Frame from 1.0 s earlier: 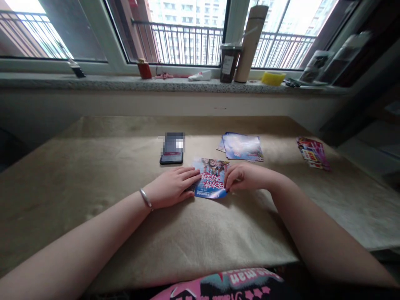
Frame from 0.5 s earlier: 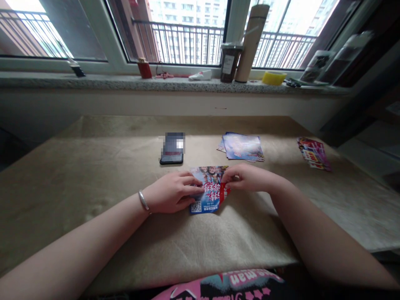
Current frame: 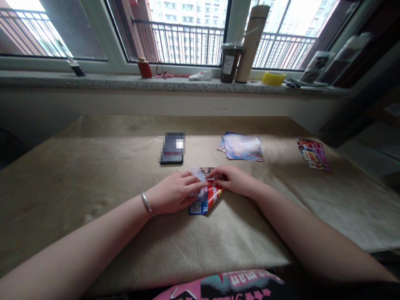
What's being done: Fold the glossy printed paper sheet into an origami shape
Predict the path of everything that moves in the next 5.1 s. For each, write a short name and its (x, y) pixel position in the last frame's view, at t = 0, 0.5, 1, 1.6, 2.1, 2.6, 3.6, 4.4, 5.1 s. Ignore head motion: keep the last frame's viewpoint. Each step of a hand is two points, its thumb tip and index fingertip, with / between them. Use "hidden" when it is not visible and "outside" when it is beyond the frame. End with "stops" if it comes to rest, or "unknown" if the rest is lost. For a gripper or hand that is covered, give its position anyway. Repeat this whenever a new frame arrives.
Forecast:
left hand: (198, 197)/(209, 186) (199, 197)/(209, 187) (197, 193)/(208, 184) (188, 195)/(203, 184) (190, 193)/(203, 183) (193, 191)/(204, 184) (191, 186)/(200, 184) (193, 186)/(200, 184) (206, 194)/(205, 186)
right hand: (214, 182)/(207, 179) (212, 180)/(206, 178) (218, 189)/(212, 187) (221, 179)/(212, 178) (219, 181)/(212, 182) (215, 185)/(206, 184) (212, 183)/(202, 182) stops

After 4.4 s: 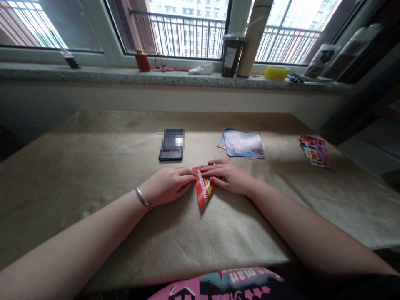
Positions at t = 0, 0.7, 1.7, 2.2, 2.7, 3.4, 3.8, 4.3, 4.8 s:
glossy red and blue printed paper sheet: (204, 185) (205, 186) (206, 183) (209, 181) (211, 179) stops
left hand: (192, 183)/(199, 181) (205, 191)/(204, 182) (206, 192)/(205, 184) (207, 192)/(212, 180) (209, 193)/(214, 180) (207, 195)/(218, 184) (207, 194)/(218, 187) stops
right hand: (211, 179)/(199, 177) (210, 182)/(200, 178) (211, 183)/(211, 181) (218, 185)/(216, 187) (221, 186)/(216, 189) (224, 187)/(217, 190) (225, 187)/(218, 190) (224, 185)/(220, 188) (227, 178)/(225, 180)

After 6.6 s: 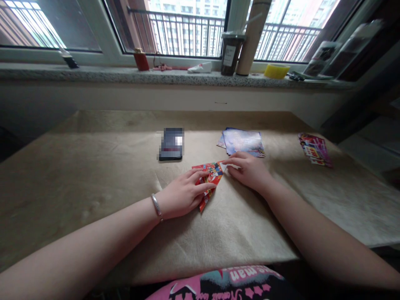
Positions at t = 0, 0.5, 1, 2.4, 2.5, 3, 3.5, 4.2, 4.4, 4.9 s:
glossy red and blue printed paper sheet: (211, 177) (210, 178) (208, 175) (207, 167) (207, 168) (207, 169) stops
left hand: (206, 194)/(216, 187) (207, 194)/(218, 189) (208, 210)/(219, 195) (199, 187)/(210, 179) (199, 186)/(207, 179) (197, 183)/(202, 181) (192, 183)/(192, 184) (182, 185)/(182, 187) (179, 185)/(179, 188) (182, 182)/(184, 181)
right hand: (229, 167)/(223, 165) (221, 180)/(216, 179) (221, 178)/(217, 179) (217, 181)/(208, 181) (217, 181)/(209, 182) (218, 180)/(211, 182) (219, 181)/(211, 183) (221, 181)/(212, 182) (221, 181)/(212, 183) (217, 180)/(210, 182)

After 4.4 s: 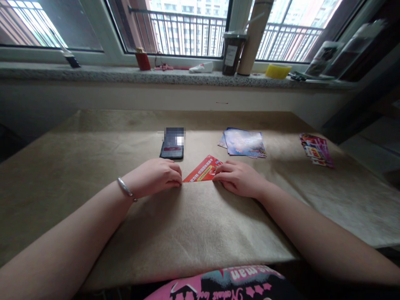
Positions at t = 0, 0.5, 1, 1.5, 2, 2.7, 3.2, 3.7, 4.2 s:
left hand: (180, 184)/(180, 186) (183, 180)/(185, 179) (198, 187)/(205, 181) (200, 189)/(209, 180) (191, 185)/(196, 183) (179, 182)/(182, 186) (175, 182)/(177, 188) (174, 181)/(175, 186) (187, 178)/(192, 174)
right hand: (221, 180)/(212, 182) (218, 179)/(211, 181) (216, 180)/(206, 179) (227, 177)/(219, 181) (236, 175)/(228, 182) (245, 174)/(237, 181) (249, 175)/(239, 181) (248, 172)/(242, 180) (228, 177)/(222, 168)

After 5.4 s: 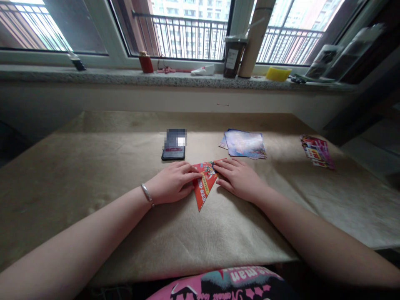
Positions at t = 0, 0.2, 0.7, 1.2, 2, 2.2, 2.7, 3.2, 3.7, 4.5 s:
glossy red and blue printed paper sheet: (206, 180) (206, 180) (209, 182) (209, 183) (207, 180) (206, 181) (209, 180) (216, 176) stops
left hand: (195, 185)/(205, 177) (194, 185)/(205, 177) (194, 186)/(202, 177) (196, 191)/(209, 176) (202, 190)/(207, 177) (201, 196)/(207, 176) (198, 191)/(201, 161) (198, 190)/(200, 170) (199, 190)/(207, 178) (198, 191)/(207, 178)
right hand: (215, 181)/(213, 168) (216, 179)/(214, 166) (220, 176)/(218, 172) (215, 192)/(210, 167) (214, 199)/(212, 189) (214, 194)/(213, 191) (220, 184)/(221, 185) (227, 172)/(231, 177) (233, 170)/(238, 174) (227, 173)/(223, 171)

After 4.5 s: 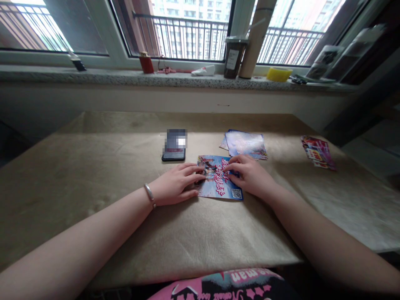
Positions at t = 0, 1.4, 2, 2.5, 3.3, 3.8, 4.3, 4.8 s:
left hand: (199, 193)/(208, 179) (189, 182)/(195, 181) (197, 185)/(196, 186) (194, 182)/(197, 185) (200, 200)/(207, 196) (201, 193)/(216, 183) (204, 199)/(214, 180) (204, 198)/(214, 181)
right hand: (229, 175)/(224, 172) (226, 184)/(216, 182) (223, 184)/(217, 183) (236, 182)/(222, 184) (231, 169)/(231, 174) (228, 171)/(235, 178) (227, 171)/(225, 169) (223, 183)/(216, 180)

